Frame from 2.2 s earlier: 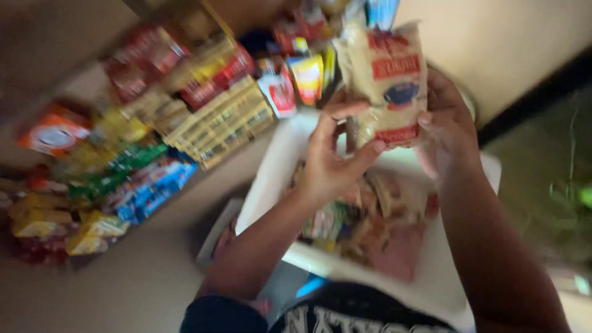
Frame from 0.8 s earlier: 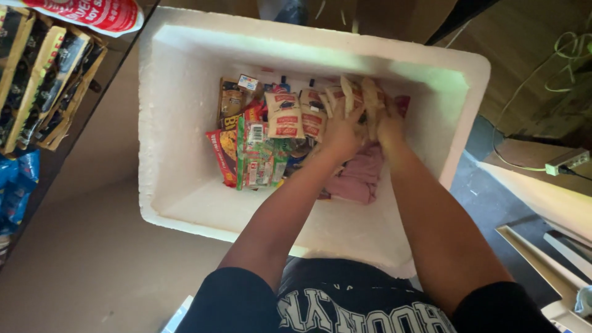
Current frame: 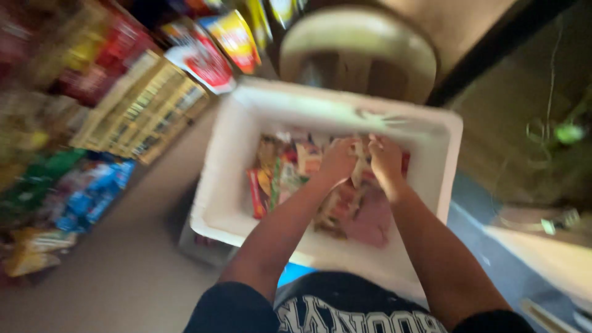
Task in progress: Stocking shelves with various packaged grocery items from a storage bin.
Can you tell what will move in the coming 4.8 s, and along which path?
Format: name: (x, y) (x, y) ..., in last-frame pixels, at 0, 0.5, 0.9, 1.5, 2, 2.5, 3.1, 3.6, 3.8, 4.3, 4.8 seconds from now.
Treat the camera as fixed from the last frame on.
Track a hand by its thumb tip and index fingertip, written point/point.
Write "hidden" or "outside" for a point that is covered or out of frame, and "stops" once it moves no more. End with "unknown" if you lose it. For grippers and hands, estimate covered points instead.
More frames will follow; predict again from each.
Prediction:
bunch of brown sugar packets: hidden hidden hidden hidden hidden (293, 204) (312, 179) (278, 169) (277, 177) hidden hidden
left hand: (356, 156)/(357, 138) outside unknown
right hand: (371, 141)/(369, 137) outside unknown

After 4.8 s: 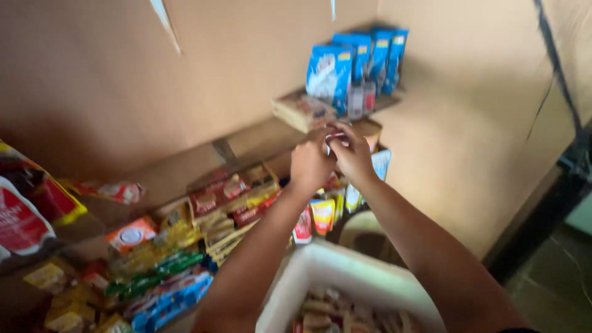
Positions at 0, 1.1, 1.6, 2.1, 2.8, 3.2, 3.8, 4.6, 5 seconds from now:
bunch of brown sugar packets: (303, 111) (331, 145) (377, 274) outside outside stops
pink cloth: outside outside outside outside outside outside outside (411, 237) (400, 245)
left hand: (333, 147)/(334, 128) (322, 170)/(318, 135) (371, 317)/(375, 281) outside outside outside outside (402, 233)/(395, 228) (401, 247)/(400, 237)
right hand: (333, 138)/(331, 125) (357, 134)/(348, 137) (400, 282)/(385, 278) outside outside outside outside (420, 216)/(420, 198) (401, 241)/(397, 227)

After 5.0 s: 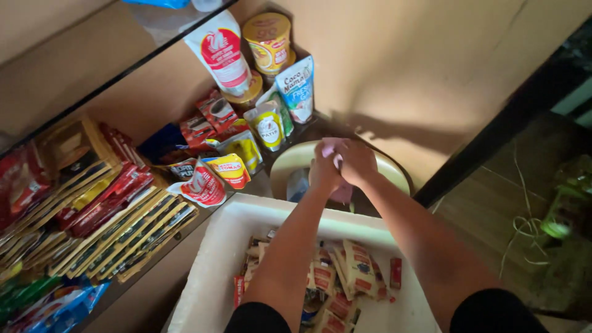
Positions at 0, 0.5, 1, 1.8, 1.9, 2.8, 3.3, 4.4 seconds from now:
pink cloth: (337, 171) (328, 172) (353, 231) stops
pair of small clear bottles: outside outside outside (299, 220) (319, 248) outside hidden hidden
pair of blue Bear Brand milk bags: (159, 4) (159, 4) (159, 4) hidden hidden hidden hidden outside
left hand: (342, 165)/(340, 155) (320, 117)/(318, 108) outside (313, 208)/(288, 166) (327, 246)/(313, 217) outside (318, 237)/(316, 233) outside
right hand: (340, 161)/(333, 145) (322, 118)/(316, 104) outside (328, 195)/(320, 166) (331, 237)/(330, 215) outside/(346, 332) (315, 242)/(316, 236) outside

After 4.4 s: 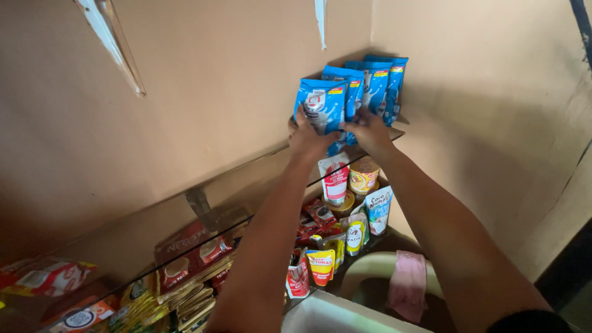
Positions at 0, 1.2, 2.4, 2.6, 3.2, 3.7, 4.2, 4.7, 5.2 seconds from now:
pair of blue Bear Brand milk bags: (328, 106) (376, 254) outside outside outside stops
pair of blue Bear Brand milk bags: (382, 88) (382, 88) (382, 88) (382, 88) (382, 88) (382, 88) (368, 111) (369, 142) outside
left hand: (340, 137)/(294, 105) (378, 271)/(331, 220) outside outside outside (366, 145)/(365, 127) (361, 153)/(331, 119) (352, 163)/(328, 138) outside/(355, 323)
right hand: (346, 124)/(354, 105) (384, 267)/(400, 207) outside outside outside (387, 139)/(391, 122) (363, 127)/(395, 103) (366, 151)/(393, 131) outside/(423, 317)

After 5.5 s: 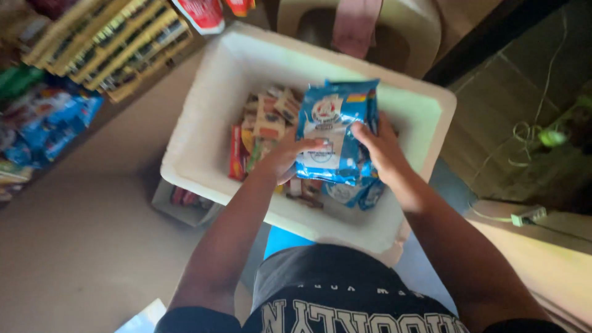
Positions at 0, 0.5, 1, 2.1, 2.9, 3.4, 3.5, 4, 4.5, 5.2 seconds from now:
pair of blue Bear Brand milk bags: (336, 132) (321, 189) (319, 217) stops
white and red soy sauce pouches: hidden hidden hidden outside outside outside outside outside (287, 133) (272, 171)
yellow and red banana ketchup pouch: hidden hidden hidden outside outside outside outside outside (332, 124) (274, 161)
left hand: (322, 145)/(322, 118) (317, 185)/(313, 173) (318, 184)/(319, 174) outside unknown
right hand: (350, 128)/(359, 111) (350, 179)/(354, 182) (323, 188)/(332, 187) outside unknown

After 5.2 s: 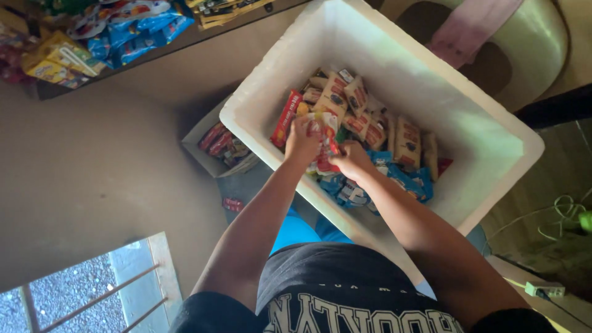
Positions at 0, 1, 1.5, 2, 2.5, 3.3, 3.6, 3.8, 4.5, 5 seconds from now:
white and red soy sauce pouches: (317, 143) hidden hidden hidden hidden (311, 174) hidden hidden hidden hidden
green Del Monte and yellow sauce pouches: outside outside outside outside outside (397, 117) (336, 161) (316, 162) (299, 244) hidden
left hand: (314, 133)/(306, 117) outside outside outside unknown
right hand: (329, 158)/(334, 153) outside unknown

